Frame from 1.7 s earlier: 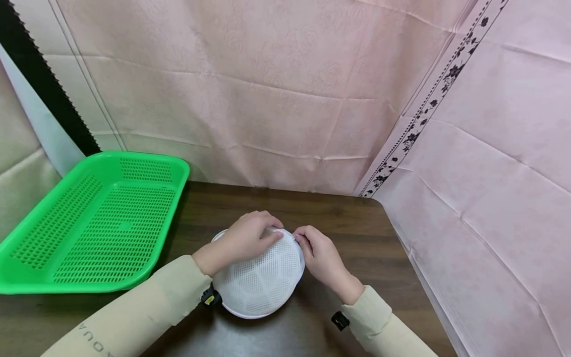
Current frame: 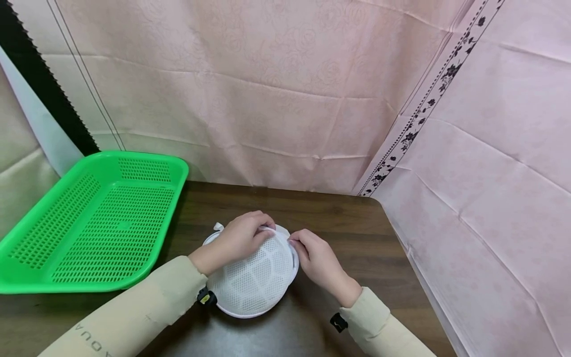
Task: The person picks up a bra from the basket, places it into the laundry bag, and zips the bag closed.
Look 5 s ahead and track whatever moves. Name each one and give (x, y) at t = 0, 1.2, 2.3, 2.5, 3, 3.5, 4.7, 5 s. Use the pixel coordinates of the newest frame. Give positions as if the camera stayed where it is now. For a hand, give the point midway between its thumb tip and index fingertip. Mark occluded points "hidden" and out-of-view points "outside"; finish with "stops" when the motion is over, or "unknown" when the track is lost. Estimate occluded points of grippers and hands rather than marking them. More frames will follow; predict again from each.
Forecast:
round white mesh laundry bag: (253, 272) (254, 272) (253, 273) (252, 272) (250, 270) (250, 268) (259, 263) (263, 260)
left hand: (272, 233) (269, 225) (279, 237) (279, 238) (275, 235) (271, 233) (273, 216) (277, 216)
right hand: (287, 243) (289, 241) (288, 242) (288, 242) (289, 243) (290, 243) (294, 236) (300, 233)

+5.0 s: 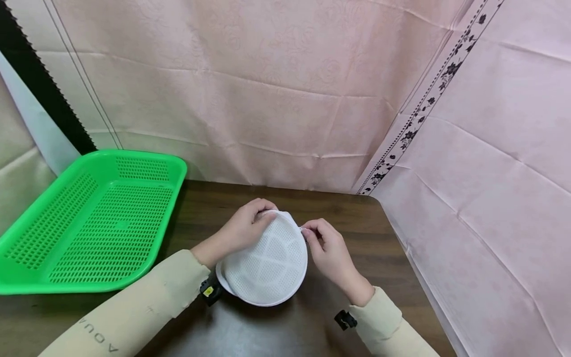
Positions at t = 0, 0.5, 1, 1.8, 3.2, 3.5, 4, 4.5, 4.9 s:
round white mesh laundry bag: (262, 260) (258, 267) (257, 269) (256, 270) (255, 268) (254, 266) (256, 266) (254, 266) (251, 266)
left hand: (277, 215) (284, 233) (283, 238) (282, 237) (278, 234) (276, 230) (277, 230) (274, 230) (271, 227)
right hand: (300, 233) (292, 236) (291, 238) (287, 240) stops

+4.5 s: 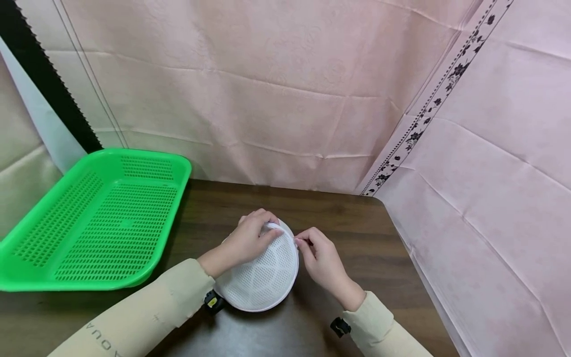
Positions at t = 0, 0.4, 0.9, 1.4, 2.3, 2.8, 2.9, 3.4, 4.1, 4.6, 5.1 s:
left hand: (278, 230) (275, 228) (269, 223) (268, 222) (258, 215) (280, 226) (282, 229) (280, 238) (281, 241) (285, 234) (285, 237)
right hand: (293, 243) (293, 244) (292, 245) (293, 243) (296, 236) (291, 238) (292, 238) (291, 238) (293, 238) (297, 225) (292, 236)

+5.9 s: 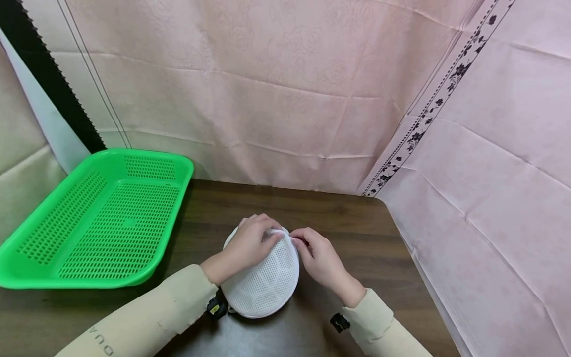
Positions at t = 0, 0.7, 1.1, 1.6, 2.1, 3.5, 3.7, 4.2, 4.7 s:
left hand: (280, 234) (277, 230) (274, 228) (272, 226) (271, 225) (262, 221) (261, 221) (279, 228) (285, 242)

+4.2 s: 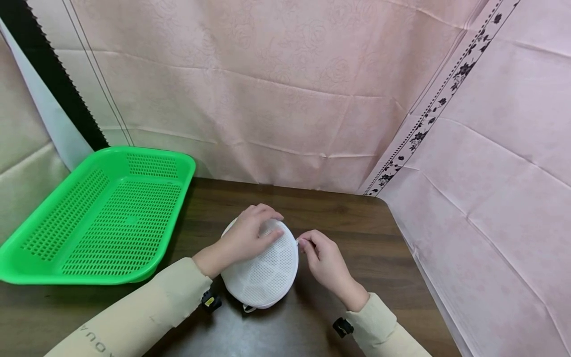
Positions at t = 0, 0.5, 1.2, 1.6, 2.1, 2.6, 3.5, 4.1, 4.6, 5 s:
left hand: (280, 226) (287, 241) (281, 240) (279, 238) (276, 234) (276, 233) (265, 225) (264, 226) (262, 223) (260, 221)

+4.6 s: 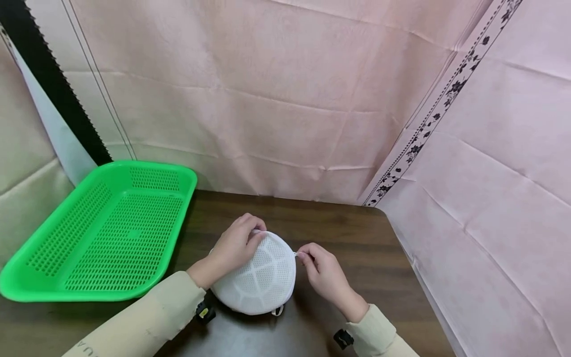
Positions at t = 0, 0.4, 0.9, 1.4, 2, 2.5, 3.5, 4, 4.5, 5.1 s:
left hand: (263, 235) (262, 233) (260, 232) (283, 243) (284, 248) (282, 247) (271, 240) (270, 240) (268, 238) (267, 236)

